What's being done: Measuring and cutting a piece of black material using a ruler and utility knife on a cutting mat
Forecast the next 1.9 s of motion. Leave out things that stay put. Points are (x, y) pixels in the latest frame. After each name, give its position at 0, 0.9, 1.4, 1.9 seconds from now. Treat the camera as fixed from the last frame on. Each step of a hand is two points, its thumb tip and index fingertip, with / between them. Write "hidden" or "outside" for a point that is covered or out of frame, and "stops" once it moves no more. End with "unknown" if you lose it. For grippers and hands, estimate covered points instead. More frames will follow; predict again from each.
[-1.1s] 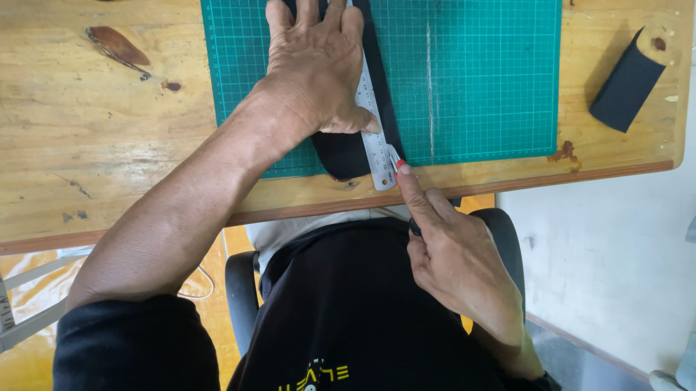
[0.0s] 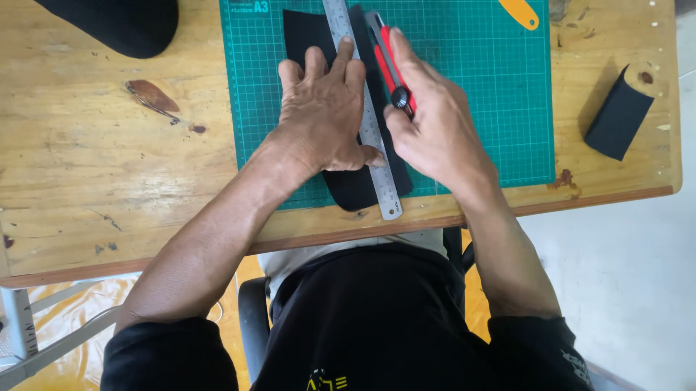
red utility knife: (389, 65) (362, 54) (368, 53) (362, 55)
right hand: (391, 106)/(395, 31) (377, 91)/(363, 16) (383, 92)/(368, 17) (374, 93)/(363, 18)

